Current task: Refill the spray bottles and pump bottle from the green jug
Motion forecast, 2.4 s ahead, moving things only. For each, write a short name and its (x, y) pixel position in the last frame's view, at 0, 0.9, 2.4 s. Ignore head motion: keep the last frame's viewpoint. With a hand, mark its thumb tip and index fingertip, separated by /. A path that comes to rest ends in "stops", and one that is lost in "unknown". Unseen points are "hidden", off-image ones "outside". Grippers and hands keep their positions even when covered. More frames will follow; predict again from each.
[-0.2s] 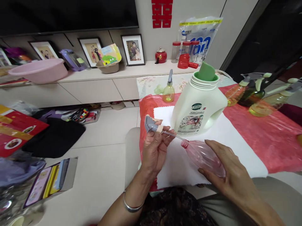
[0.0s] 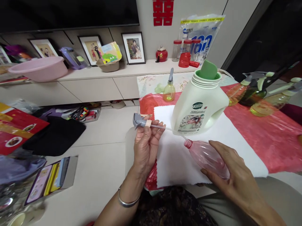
pink spray bottle: (209, 158) (201, 156) (193, 153)
grey spray head with pink collar: (141, 121) (166, 133) (159, 127)
left hand: (151, 125)/(150, 118) (176, 139)/(177, 133) (166, 132)/(169, 128)
right hand: (206, 167)/(210, 143) (199, 162)/(207, 141) (199, 168)/(208, 139)

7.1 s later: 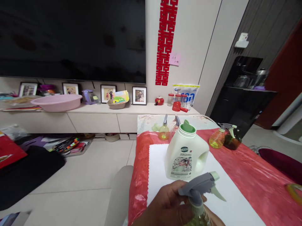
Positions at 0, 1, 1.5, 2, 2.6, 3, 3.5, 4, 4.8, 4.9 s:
yellow ribbed spray bottle: hidden hidden (241, 170) (221, 129) (215, 122) (212, 121) (211, 119) (212, 118) (213, 115) (214, 114)
grey spray head with pale green nozzle: (201, 187) (166, 171) (152, 156) (153, 159) stops
left hand: (201, 215)/(202, 198) (171, 181)/(170, 170) (156, 160)/(155, 157) (161, 164)/(159, 164) stops

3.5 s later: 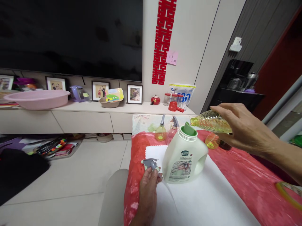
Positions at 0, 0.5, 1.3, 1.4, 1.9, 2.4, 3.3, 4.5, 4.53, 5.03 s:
yellow ribbed spray bottle: (213, 122) (214, 121) (216, 117) (217, 116) (216, 115) (216, 115) (215, 113) (208, 114) (208, 113) (208, 116)
right hand: (220, 128)/(213, 109) (221, 126)/(214, 107) (223, 122)/(216, 103) (223, 122)/(216, 103) (224, 121)/(216, 102) (225, 119)/(216, 101) (223, 115)/(216, 99) (220, 112)/(207, 102) (220, 112)/(207, 102) (217, 119)/(207, 105)

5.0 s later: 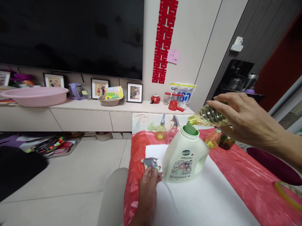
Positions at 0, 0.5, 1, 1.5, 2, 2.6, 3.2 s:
yellow ribbed spray bottle: (210, 116) (228, 179) (201, 223) (190, 215) (188, 216) (185, 218) (183, 207)
grey spray head with pale green nozzle: (151, 163) (141, 164) (134, 160) (158, 178) (159, 178) (160, 178) (154, 174)
left hand: (159, 168)/(155, 168) (148, 164)/(146, 165) (139, 163)/(139, 160) (167, 185)/(165, 176) (167, 187)/(166, 177) (167, 186)/(169, 181) (162, 180)/(160, 174)
right hand: (219, 118)/(210, 104) (224, 204)/(221, 163) outside/(197, 198) outside/(189, 192) outside/(187, 193) outside/(184, 192) (192, 225)/(195, 190)

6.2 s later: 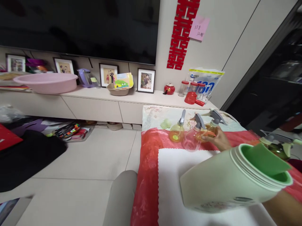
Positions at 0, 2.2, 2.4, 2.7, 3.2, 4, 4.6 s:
yellow ribbed spray bottle: hidden hidden hidden hidden hidden outside (292, 146)
grey spray head with pale green nozzle: hidden hidden hidden hidden outside (175, 201) (174, 196)

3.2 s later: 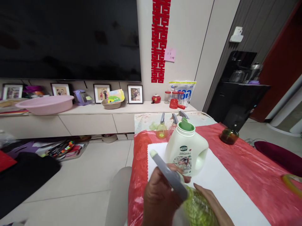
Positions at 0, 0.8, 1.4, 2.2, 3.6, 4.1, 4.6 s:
yellow ribbed spray bottle: hidden (217, 127) (206, 120) (203, 115) (222, 161) (210, 210) (199, 207)
grey spray head with pale green nozzle: (170, 176) (155, 167) (154, 166) (154, 165) (144, 163) (143, 165) (163, 177)
left hand: (185, 186)/(175, 171) (162, 172)/(159, 164) (161, 171)/(159, 164) (160, 170)/(159, 164) (151, 168)/(149, 162) (152, 170)/(150, 163) (173, 189)/(171, 176)

